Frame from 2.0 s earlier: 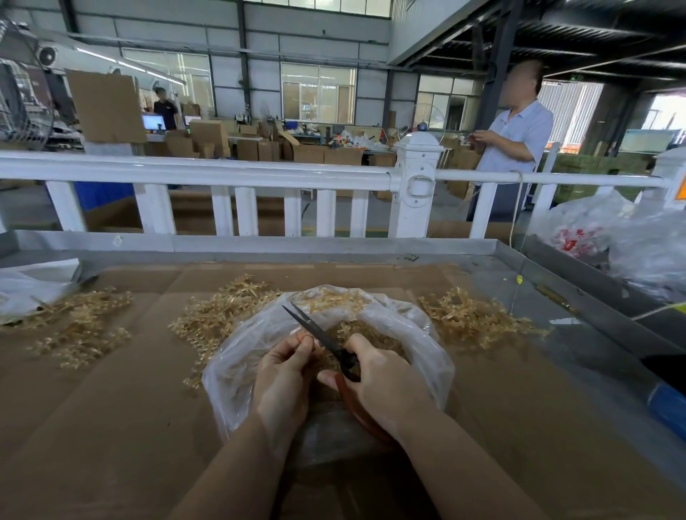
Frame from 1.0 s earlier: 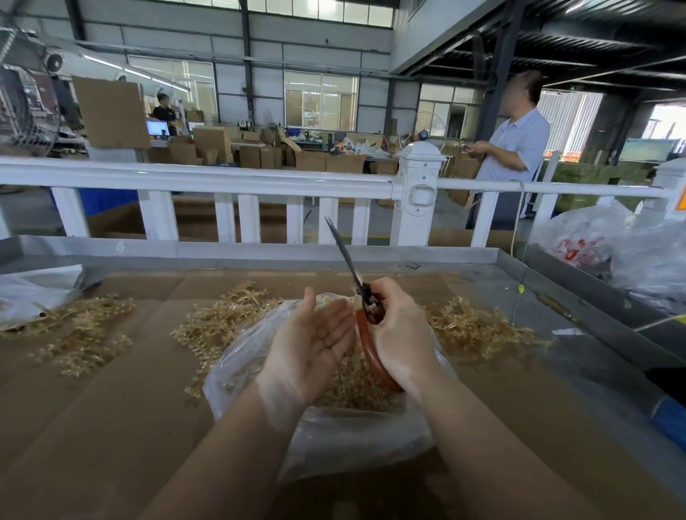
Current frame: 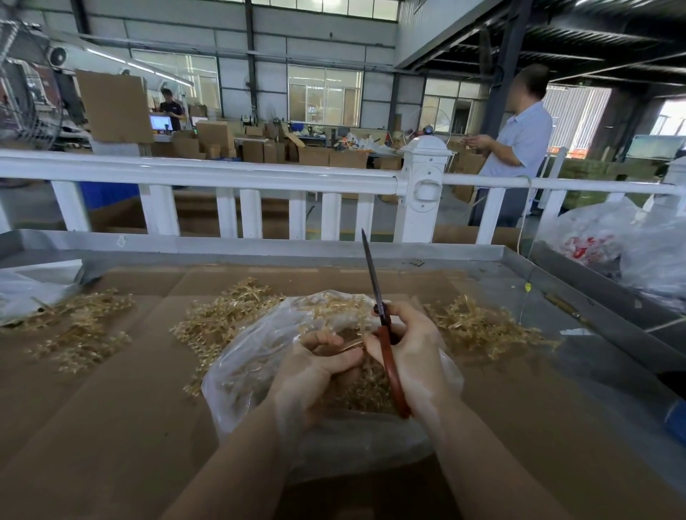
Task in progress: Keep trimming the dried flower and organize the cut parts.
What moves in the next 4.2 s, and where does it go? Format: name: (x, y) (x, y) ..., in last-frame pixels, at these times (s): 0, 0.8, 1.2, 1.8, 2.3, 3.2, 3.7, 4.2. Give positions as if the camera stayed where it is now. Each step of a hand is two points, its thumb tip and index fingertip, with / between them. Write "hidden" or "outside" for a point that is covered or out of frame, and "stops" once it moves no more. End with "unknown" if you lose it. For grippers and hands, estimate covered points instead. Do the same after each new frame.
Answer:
red-handled scissors: (385, 319) (369, 354) (371, 354) (363, 360) (359, 364) (355, 362) stops
dried flower sprig: (345, 343) (295, 351) (294, 354) (294, 341) stops
left hand: (365, 358)/(345, 346) (325, 340)/(314, 347) (329, 347)/(305, 350) (314, 336)/(297, 339) (307, 334)/(294, 335) (312, 339)/(296, 343) (309, 338)/(295, 340) (310, 334)/(291, 344)
right hand: (366, 335)/(366, 313) (358, 372)/(364, 338) (351, 374)/(365, 340) (343, 382)/(355, 345) (339, 386)/(350, 350) (335, 380)/(347, 347) (330, 383)/(345, 354) (327, 385)/(345, 356)

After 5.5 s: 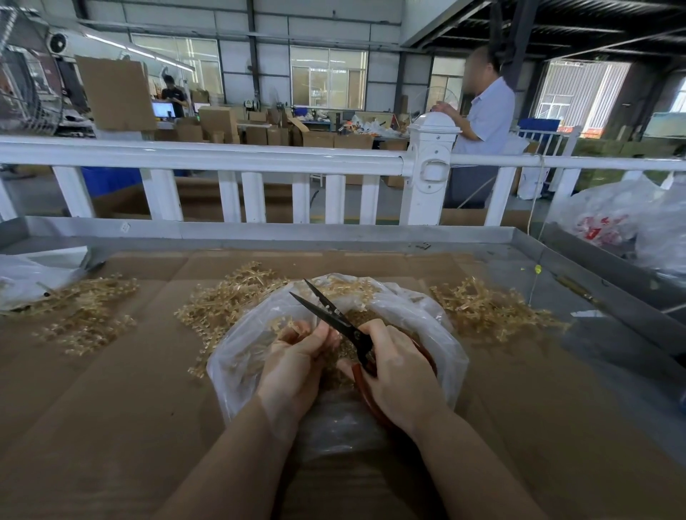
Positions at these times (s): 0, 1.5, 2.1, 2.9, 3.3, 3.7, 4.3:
dried flower sprig: (317, 330) (311, 322) (313, 320) (323, 318) (330, 321) (328, 318) (326, 313)
left hand: (329, 325)/(312, 330) (318, 318)/(310, 315) (317, 319)/(310, 311) (322, 317)/(319, 313) (322, 310)/(323, 308) (328, 315)/(330, 313) (326, 305)/(330, 304)
right hand: (337, 358)/(355, 333) (333, 361)/(352, 337) (330, 355)/(351, 340) (335, 354)/(358, 339) (338, 348)/(357, 333) (335, 337)/(353, 330) (332, 338)/(354, 329)

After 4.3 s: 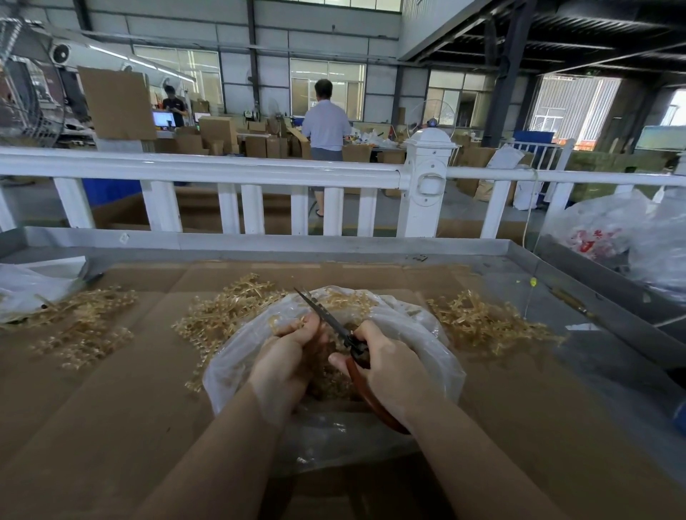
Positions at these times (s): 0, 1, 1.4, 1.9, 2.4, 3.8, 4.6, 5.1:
red-handled scissors: (354, 346) (353, 346) (352, 345) (350, 345) (365, 332) (348, 361) stops
dried flower sprig: (323, 327) (324, 329) (325, 329) (324, 327) (315, 319) (291, 330) (285, 325) (286, 326)
left hand: (323, 320)/(327, 318) (327, 326)/(331, 327) (326, 326)/(329, 328) (326, 325)/(330, 327) (320, 331)/(320, 319) (299, 337)/(293, 329) (301, 342)/(298, 328) (302, 342)/(299, 328)
right hand: (329, 353)/(350, 344) (326, 350)/(345, 345) (325, 349)/(341, 342) (323, 345)/(339, 341) (341, 338)/(355, 330) (330, 385)/(344, 345) (329, 390)/(343, 350) (330, 390)/(344, 351)

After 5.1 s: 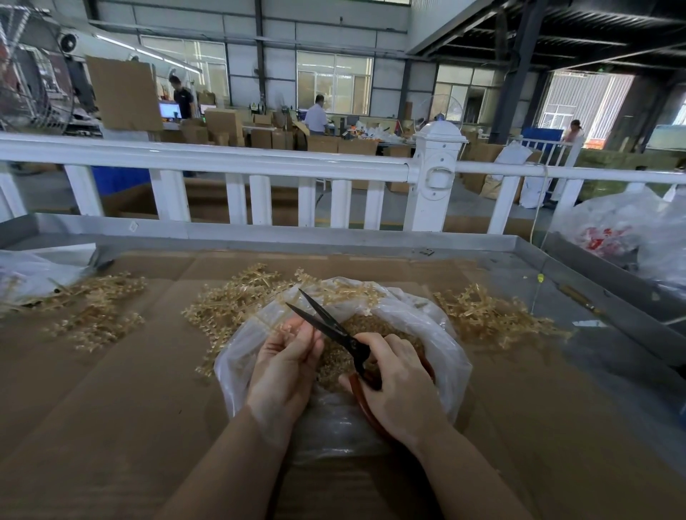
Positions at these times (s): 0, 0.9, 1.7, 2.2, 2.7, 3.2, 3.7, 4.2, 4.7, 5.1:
dried flower sprig: (296, 314) (297, 319) (301, 318) (299, 316) (301, 320) (297, 320) (313, 328) (319, 325) (318, 322) (306, 316)
left hand: (311, 330)/(308, 317) (314, 330)/(306, 330) (317, 328)/(313, 318) (311, 326)/(305, 320) (317, 331)/(313, 321) (310, 321)/(310, 317) (316, 329)/(321, 324) (322, 330)/(325, 329) (323, 331)/(326, 326) (326, 333)/(321, 308)
right hand: (338, 377)/(352, 339) (333, 374)/(346, 335) (334, 373)/(347, 337) (334, 374)/(350, 342) (331, 371)/(349, 342) (331, 369)/(348, 342) (330, 366)/(346, 340) (334, 370)/(355, 349) (337, 370)/(358, 351) (345, 360)/(363, 342)

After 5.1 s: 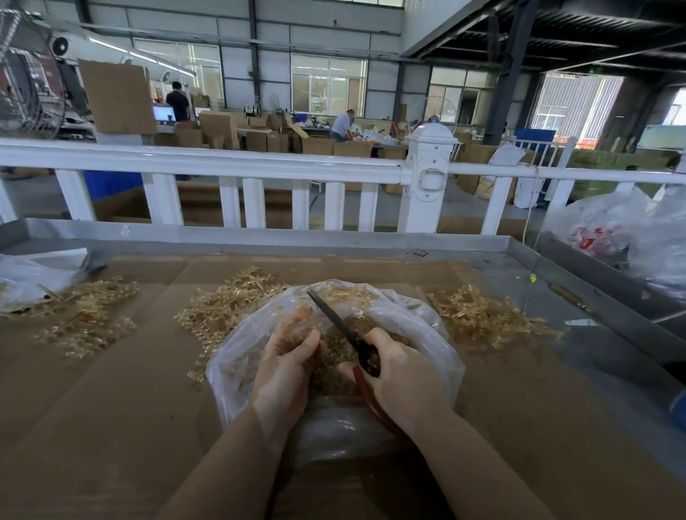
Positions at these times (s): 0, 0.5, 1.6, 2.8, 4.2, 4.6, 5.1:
red-handled scissors: (361, 348) (356, 350) (360, 346) (357, 348) (346, 356) stops
dried flower sprig: (299, 319) (294, 317) (290, 320) (294, 326) (287, 335) (287, 335) (293, 334)
left hand: (319, 336)/(314, 311) (303, 326)/(308, 319) (299, 325)/(305, 317) (300, 327)/(303, 319) (296, 328)/(293, 317) (298, 334)/(302, 319) (308, 334)/(313, 322)
right hand: (338, 363)/(355, 345) (332, 366)/(352, 349) (339, 362)/(357, 339) (338, 368)/(355, 341) (326, 376)/(342, 347) stops

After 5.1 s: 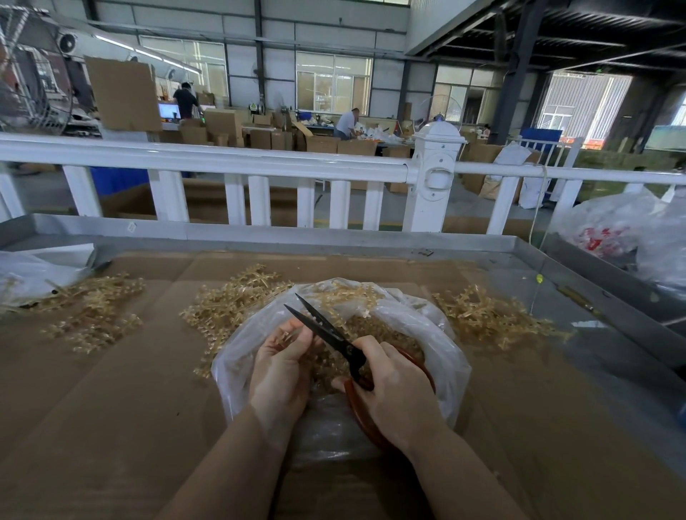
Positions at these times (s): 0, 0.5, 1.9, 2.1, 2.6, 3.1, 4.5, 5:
red-handled scissors: (353, 355) (352, 355) (352, 357) (354, 353) (359, 343) (366, 341) (363, 345) (360, 350)
dried flower sprig: (299, 331) (297, 332) (300, 329) (301, 325) (305, 313) (319, 322) stops
left hand: (313, 332)/(318, 320) (309, 331)/(314, 320) (313, 330)/(320, 319) (313, 324)/(318, 316) (322, 310)/(326, 306) (332, 330)/(329, 311) (313, 333)/(313, 324) (317, 330)/(310, 321)
right hand: (329, 373)/(347, 343) (329, 376)/(346, 344) (325, 374)/(347, 344) (327, 367)/(349, 345) (333, 351)/(355, 344) (342, 348)/(361, 342) (337, 357)/(356, 342) (331, 366)/(354, 352)

